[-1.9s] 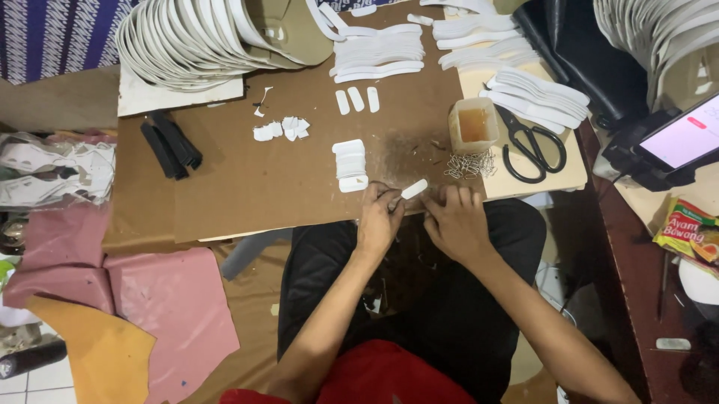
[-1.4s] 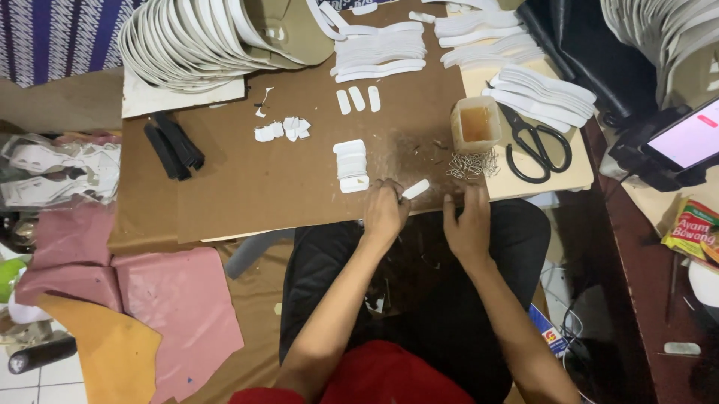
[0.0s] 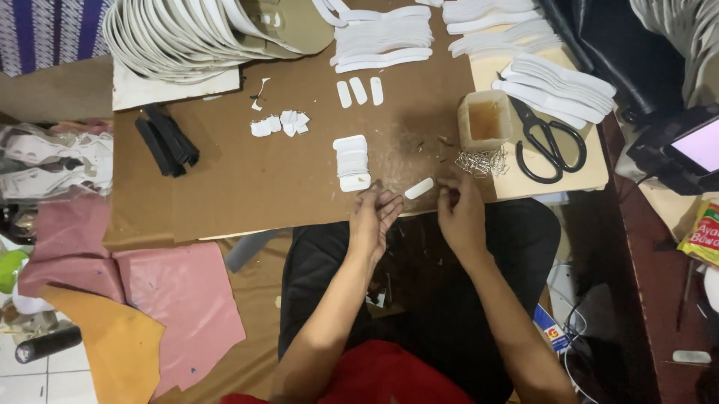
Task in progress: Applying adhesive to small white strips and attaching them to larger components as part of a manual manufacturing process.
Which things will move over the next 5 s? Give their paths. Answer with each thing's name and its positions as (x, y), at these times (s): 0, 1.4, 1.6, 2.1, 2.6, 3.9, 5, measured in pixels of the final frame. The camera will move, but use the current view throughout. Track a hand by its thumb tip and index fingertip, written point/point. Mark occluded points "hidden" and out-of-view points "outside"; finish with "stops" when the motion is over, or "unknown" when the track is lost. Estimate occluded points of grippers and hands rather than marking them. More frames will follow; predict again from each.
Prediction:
small white rounded strip: (419, 189) (421, 188) (422, 171) (395, 92) (391, 89) stops
left hand: (379, 186)/(380, 187) (386, 185)/(388, 184) (389, 192)/(389, 186) (411, 199)/(410, 208) (407, 198)/(410, 204) (345, 198)/(332, 188) (357, 194)/(355, 189)
right hand: (445, 192)/(450, 168) (426, 190)/(444, 184) (429, 174)/(455, 161) (404, 84)/(406, 72) (401, 92)/(399, 68) (494, 136)/(505, 129) (481, 142)/(490, 131)

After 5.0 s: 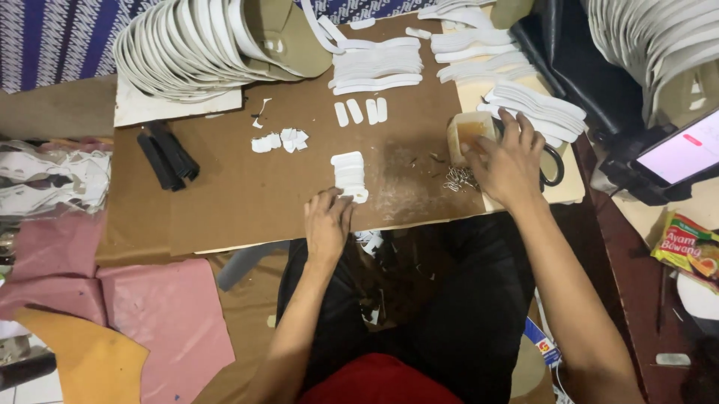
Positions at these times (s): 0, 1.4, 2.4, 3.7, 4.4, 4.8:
small white rounded strip: (354, 196) (353, 196) (372, 200) (395, 201) (420, 197) (419, 198)
left hand: (353, 204)/(352, 199) (353, 203)/(350, 197) (362, 207)/(359, 203) (395, 200)/(397, 195) (420, 195)/(412, 197) (419, 199)/(412, 198)
right hand: (469, 155)/(477, 145) (477, 151)/(484, 154) (396, 201)/(416, 176) (413, 235)/(431, 196) (443, 217)/(430, 197) (436, 215)/(434, 205)

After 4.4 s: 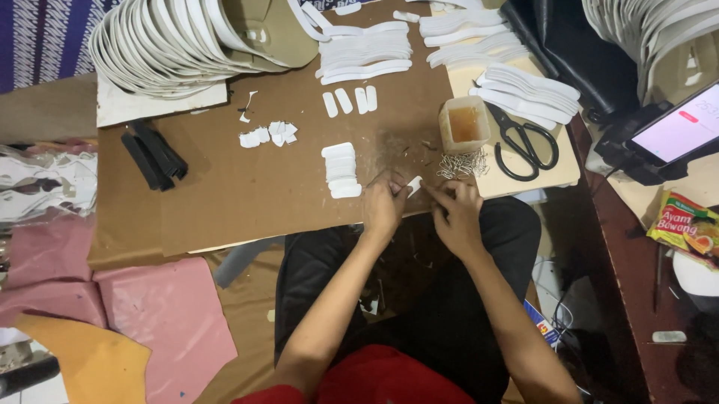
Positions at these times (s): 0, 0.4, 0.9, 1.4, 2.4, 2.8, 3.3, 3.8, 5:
left hand: (411, 185)/(404, 188) (411, 190)/(404, 188) (407, 192)/(399, 186) (401, 212)/(390, 198) (403, 200)/(399, 195) (404, 201)/(395, 197) (413, 188)/(410, 182) (397, 172)/(390, 177) (414, 185)/(406, 181)
right hand: (436, 207)/(422, 187) (429, 205)/(426, 195) (428, 205)/(417, 189) (414, 219)/(411, 209) (425, 206)/(423, 192) (439, 202)/(443, 196) (451, 199)/(457, 186) (454, 196)/(460, 182) (444, 201)/(450, 183)

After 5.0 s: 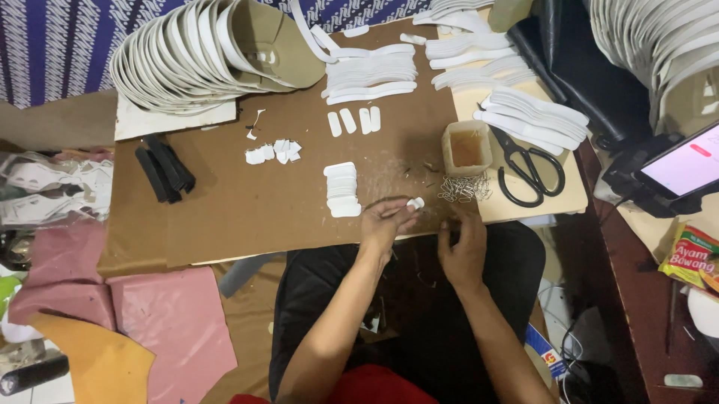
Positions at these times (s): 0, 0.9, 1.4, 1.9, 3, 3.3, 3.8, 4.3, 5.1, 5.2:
small white rounded strip: (413, 205) (395, 117) (391, 111) (382, 121) (390, 115) stops
left hand: (415, 206)/(407, 202) (400, 120)/(381, 118) (394, 124)/(387, 122) (385, 138)/(380, 132) (393, 213)/(401, 224) (395, 224)/(397, 222) (346, 222)/(342, 215) (341, 224)/(339, 217) (339, 223)/(332, 215) (338, 225)/(331, 216)
right hand: (445, 224)/(450, 206) (434, 224)/(443, 203) (432, 206)/(447, 191) (393, 116)/(406, 105) (402, 114)/(399, 97) (408, 115)/(403, 93) (409, 112)/(410, 92) (484, 174)/(487, 163) (468, 154)/(474, 155) (467, 163)/(475, 167)

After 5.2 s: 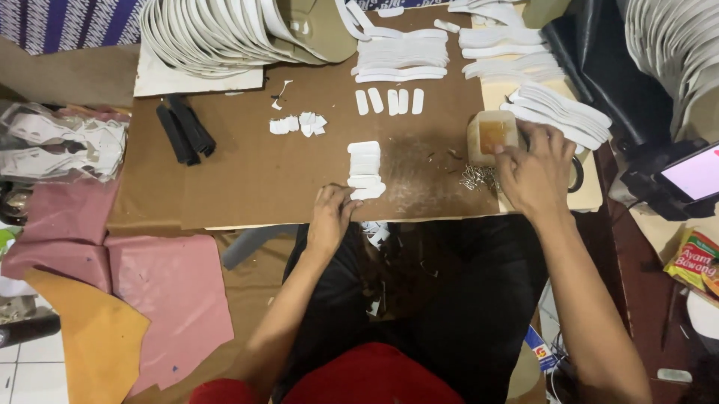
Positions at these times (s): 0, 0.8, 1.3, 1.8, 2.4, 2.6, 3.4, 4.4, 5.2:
small white rounded strip: (368, 193) (412, 198) (421, 195) (422, 194) (422, 194) (422, 194) (419, 195) (423, 193) (425, 177)
small white rounded strip: (364, 182) (360, 197) (366, 195) stops
left hand: (361, 202)/(354, 192) (408, 206)/(399, 197) (417, 206)/(409, 198) (416, 204)/(408, 199) (414, 211)/(401, 201) (414, 214)/(399, 201) (413, 206)/(407, 199) (412, 198)/(410, 195) (412, 191)/(397, 188)
right hand: (498, 151)/(502, 157) (508, 159)/(514, 157) (442, 207)/(436, 197) (442, 209)/(441, 196) (433, 215)/(426, 202) (429, 219)/(421, 204) (435, 207)/(436, 193) (433, 203)/(453, 192) (437, 176)/(454, 167)

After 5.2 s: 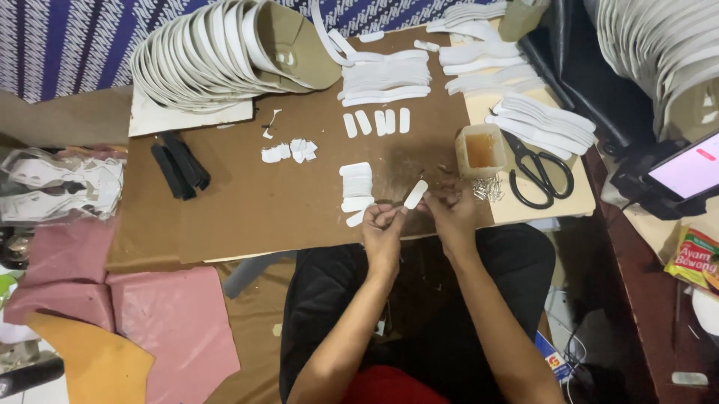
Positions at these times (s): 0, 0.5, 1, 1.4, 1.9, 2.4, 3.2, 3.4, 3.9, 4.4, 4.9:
small white rounded strip: (416, 194) (418, 119) stops
small white rounded strip: (358, 218) (358, 218) (358, 218) (360, 214) (357, 222) (352, 221) (410, 213) stops
left hand: (405, 209)/(390, 207) (418, 225)/(413, 219) (378, 233)/(378, 226) (351, 224)/(342, 212) (356, 231)/(347, 228) (347, 229)/(340, 227) (408, 222)/(400, 219) (408, 222)/(401, 220) (403, 222)/(396, 221) (404, 226)/(396, 220) (403, 234)/(389, 226)
right hand: (427, 193)/(443, 182) (431, 111)/(441, 96) (428, 111)/(430, 111) (427, 109)/(431, 85) (480, 175)/(489, 155) (475, 158)/(484, 155) (476, 190)/(484, 192) (442, 224)/(443, 216) (424, 230)/(421, 218) (419, 238)/(408, 222) (423, 235)/(413, 223)

